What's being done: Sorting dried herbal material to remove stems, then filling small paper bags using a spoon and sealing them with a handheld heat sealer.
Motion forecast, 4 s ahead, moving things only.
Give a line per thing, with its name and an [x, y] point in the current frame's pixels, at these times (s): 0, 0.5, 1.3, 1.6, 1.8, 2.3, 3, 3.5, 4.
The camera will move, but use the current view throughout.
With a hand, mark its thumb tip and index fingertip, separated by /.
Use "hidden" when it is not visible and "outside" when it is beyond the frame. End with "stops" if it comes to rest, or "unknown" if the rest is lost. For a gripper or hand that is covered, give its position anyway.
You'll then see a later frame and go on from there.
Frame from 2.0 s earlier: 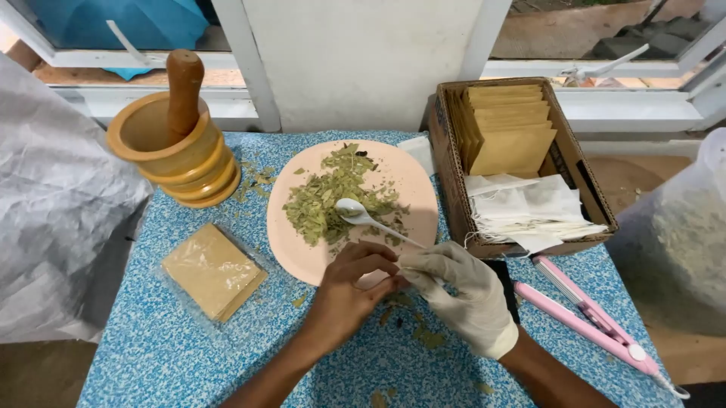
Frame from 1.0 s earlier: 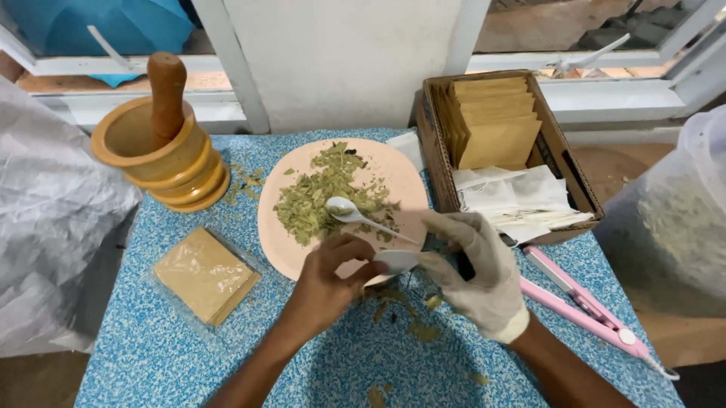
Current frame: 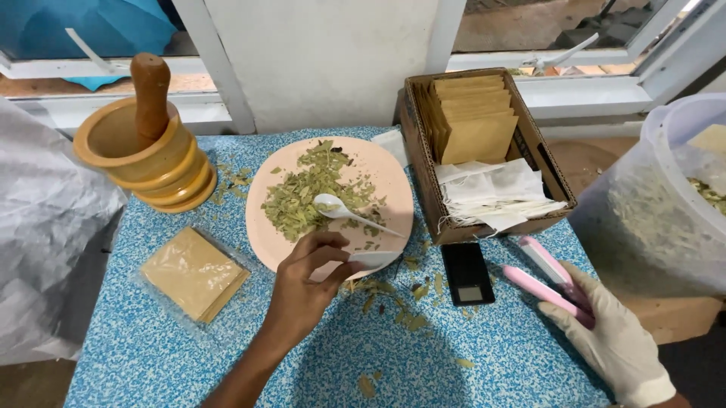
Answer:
pink handheld heat sealer: [560, 295] [515, 294] [419, 242] [416, 260] [413, 259] [405, 270] stops
left hand: [356, 271]/[353, 261] [356, 268]/[353, 264] [352, 264]/[350, 256] [359, 270]/[357, 259] [362, 272]/[362, 257] [362, 280]/[363, 266] stops
right hand: [545, 304]/[563, 261] [495, 327]/[510, 248] [407, 266]/[405, 205] [406, 286]/[418, 219] [414, 258]/[382, 243] [409, 289]/[401, 244] [402, 291]/[404, 242] stops

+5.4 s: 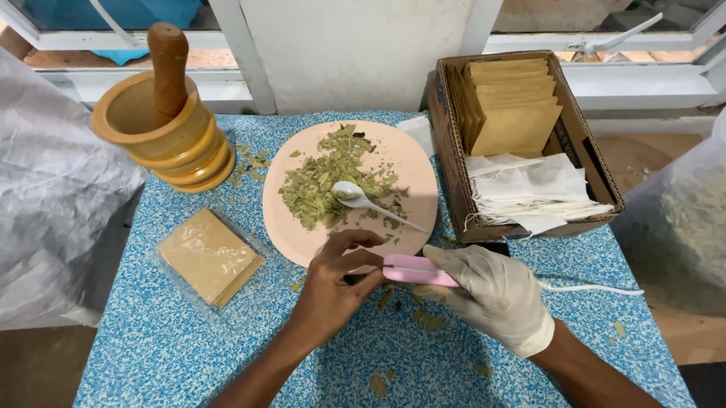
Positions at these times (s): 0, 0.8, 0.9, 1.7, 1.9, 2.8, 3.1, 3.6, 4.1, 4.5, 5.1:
left hand: [387, 274]/[386, 264] [392, 277]/[391, 265] [392, 275]/[390, 265] [390, 276]/[390, 264] [390, 275]/[390, 262] [392, 278]/[392, 267] [391, 279]/[391, 268] [388, 276]/[388, 264] [389, 273]/[390, 263] [392, 279]/[390, 238] [387, 275]/[392, 264]
right hand: [420, 294]/[431, 248] [421, 291]/[437, 240] [421, 294]/[438, 242] [427, 283]/[434, 243] [426, 284]/[432, 242] [427, 281]/[426, 247] [424, 279]/[412, 251] [424, 283]/[428, 243] [423, 286]/[435, 244] stops

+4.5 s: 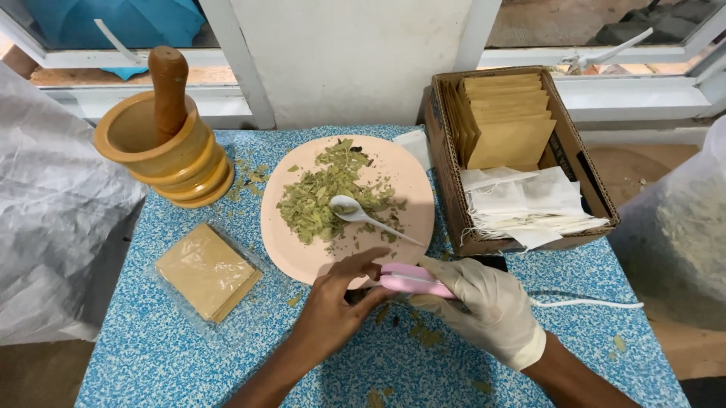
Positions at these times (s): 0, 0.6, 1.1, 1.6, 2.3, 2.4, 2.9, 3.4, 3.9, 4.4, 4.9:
left hand: [389, 293]/[387, 252] [385, 290]/[389, 278] [384, 288]/[389, 276] [383, 286]/[387, 273] [385, 288]/[388, 275] [387, 288]/[387, 278] stops

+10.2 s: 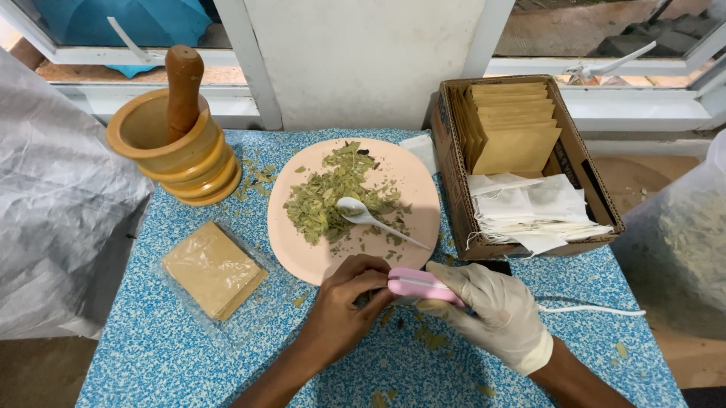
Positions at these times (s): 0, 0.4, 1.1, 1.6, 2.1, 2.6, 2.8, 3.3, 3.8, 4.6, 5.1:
right hand: [422, 309]/[434, 268] [422, 308]/[433, 267] [433, 299]/[435, 265] [431, 302]/[435, 266] [432, 298]/[436, 266] [429, 304]/[435, 261] stops

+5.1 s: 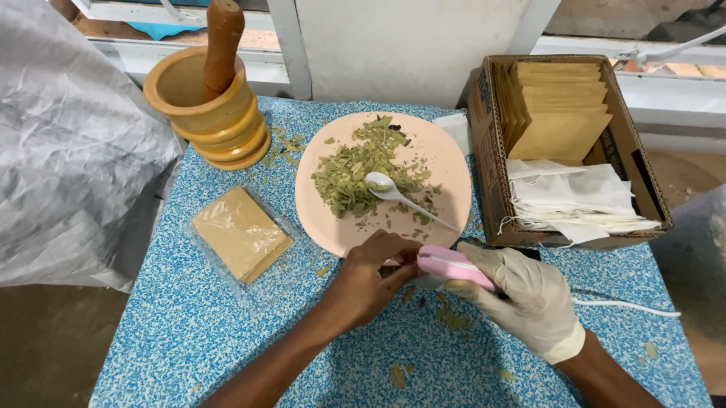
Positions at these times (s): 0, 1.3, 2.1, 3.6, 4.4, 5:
small white paper tea bag: [429, 280] [430, 278] [429, 279] [427, 279] [427, 253] [427, 253]
pink handheld heat sealer: [462, 267] [461, 269] [461, 269] [458, 270] [583, 302] [610, 299]
right hand: [458, 286]/[464, 247] [455, 290]/[462, 246] [454, 289]/[462, 247] [450, 291]/[461, 244] [569, 332]/[576, 255] [583, 320]/[601, 258]

